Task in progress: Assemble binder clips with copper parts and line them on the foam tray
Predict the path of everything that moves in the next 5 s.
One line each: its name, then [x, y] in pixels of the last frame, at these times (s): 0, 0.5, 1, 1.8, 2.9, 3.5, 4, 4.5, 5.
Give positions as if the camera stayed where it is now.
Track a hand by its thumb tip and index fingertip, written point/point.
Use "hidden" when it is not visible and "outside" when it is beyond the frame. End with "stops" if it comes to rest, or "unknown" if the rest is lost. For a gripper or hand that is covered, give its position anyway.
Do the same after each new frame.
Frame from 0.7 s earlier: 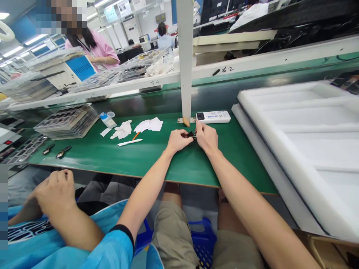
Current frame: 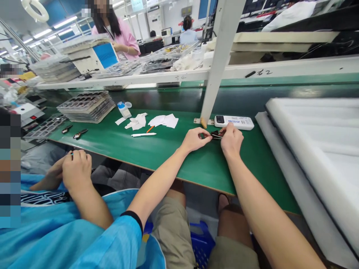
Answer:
left hand: [211, 138]/[210, 137] [214, 141]/[213, 137] [214, 140]/[212, 138] [208, 142]/[211, 144] [231, 174]/[231, 170] stops
right hand: [231, 121]/[219, 132] [233, 122]/[220, 134] [232, 124]/[220, 134] [226, 121]/[217, 132] [232, 120]/[223, 134] [227, 124]/[222, 134] [227, 127]/[222, 135] [224, 127]/[220, 133] [222, 127]/[219, 133]

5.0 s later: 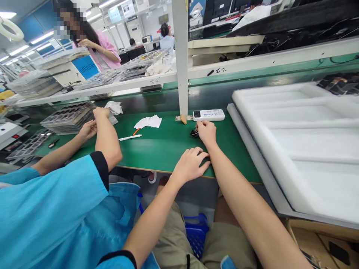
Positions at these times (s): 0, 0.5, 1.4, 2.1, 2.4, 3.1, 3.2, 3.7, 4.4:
copper-colored square part: hidden hidden hidden hidden hidden [150, 144] [150, 144] [152, 145] [190, 133]
left hand: [208, 162]/[208, 158] [208, 163]/[207, 157] [208, 162]/[207, 157] [208, 162]/[208, 158] [208, 162]/[208, 157] [208, 161]/[209, 158] [196, 152]/[197, 150] [156, 143]/[154, 142] [194, 134]/[191, 130]
right hand: [198, 121]/[196, 128] [198, 122]/[196, 128] [198, 121]/[196, 128] [203, 116]/[197, 128] [205, 113]/[197, 127] [205, 113]/[198, 127] [204, 114]/[197, 127] [199, 116]/[196, 128] [210, 114]/[202, 125]

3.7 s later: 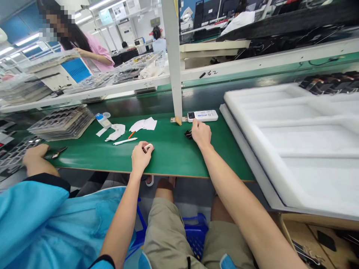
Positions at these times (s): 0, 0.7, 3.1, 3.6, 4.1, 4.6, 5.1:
black binder clip: [188, 134] [193, 132] [182, 140] [180, 141] [181, 143] [181, 145] [306, 76]
copper-colored square part: [148, 148] [185, 135] [184, 139] [185, 143] [187, 146] [187, 147] [317, 77]
black binder clip: hidden hidden hidden [200, 148] [198, 148] [194, 150] [327, 82]
left hand: [152, 146]/[150, 145] [189, 136]/[186, 132] [191, 139]/[191, 136] [189, 141]/[192, 139] [191, 145]/[195, 140] [184, 132]/[188, 129] [191, 156]/[192, 151]
right hand: [194, 117]/[191, 129] [204, 115]/[197, 126] unknown

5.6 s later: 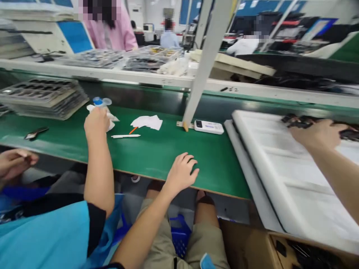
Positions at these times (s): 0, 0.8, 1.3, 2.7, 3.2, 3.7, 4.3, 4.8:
white paper strip: hidden [154, 127] [156, 131] [169, 130] [170, 131] [167, 130] [152, 126] [155, 127]
left hand: [196, 169]/[197, 164] [185, 170]/[190, 170] [165, 129]/[162, 130] [167, 133]/[165, 131] [167, 134]/[166, 132] [164, 134]/[163, 133] [154, 129]/[151, 126] [164, 133]/[166, 134]
right hand: [285, 121]/[304, 115] [155, 131]/[157, 129] [166, 133]/[164, 131] [173, 134]/[181, 122] [171, 136]/[175, 126] [171, 138]/[171, 133] stops

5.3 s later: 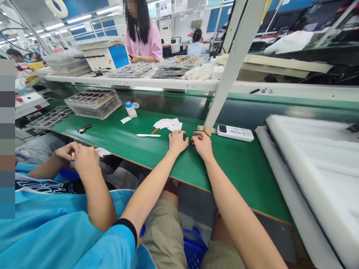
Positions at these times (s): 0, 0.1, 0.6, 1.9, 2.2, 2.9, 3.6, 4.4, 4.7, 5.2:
left hand: [187, 138]/[187, 135] [187, 138]/[187, 134] [205, 142]/[205, 139] unknown
right hand: [193, 136]/[192, 133] [193, 137]/[192, 134] [208, 126]/[207, 127] [210, 126]/[211, 129] [212, 131]/[209, 133] [212, 135]/[212, 137] [216, 136]/[214, 135] [218, 135]/[216, 136] [217, 135]/[215, 137] [220, 134]/[225, 124]

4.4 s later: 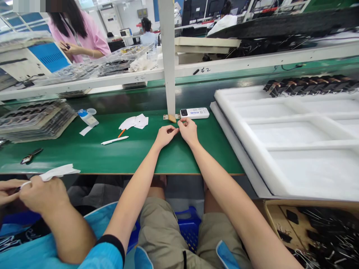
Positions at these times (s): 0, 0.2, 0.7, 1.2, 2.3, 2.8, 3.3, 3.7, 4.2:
copper-colored square part: hidden hidden hidden [118, 150] hidden hidden hidden [176, 190] [181, 200]
black binder clip: hidden hidden hidden hidden hidden hidden outside [219, 218] [195, 204]
right hand: [179, 122]/[179, 123] [179, 122]/[178, 124] [182, 120]/[184, 110] [186, 122]/[186, 117] [255, 227]/[273, 249] [335, 226]/[343, 234] outside [235, 233]/[220, 217] [205, 206]/[196, 202]

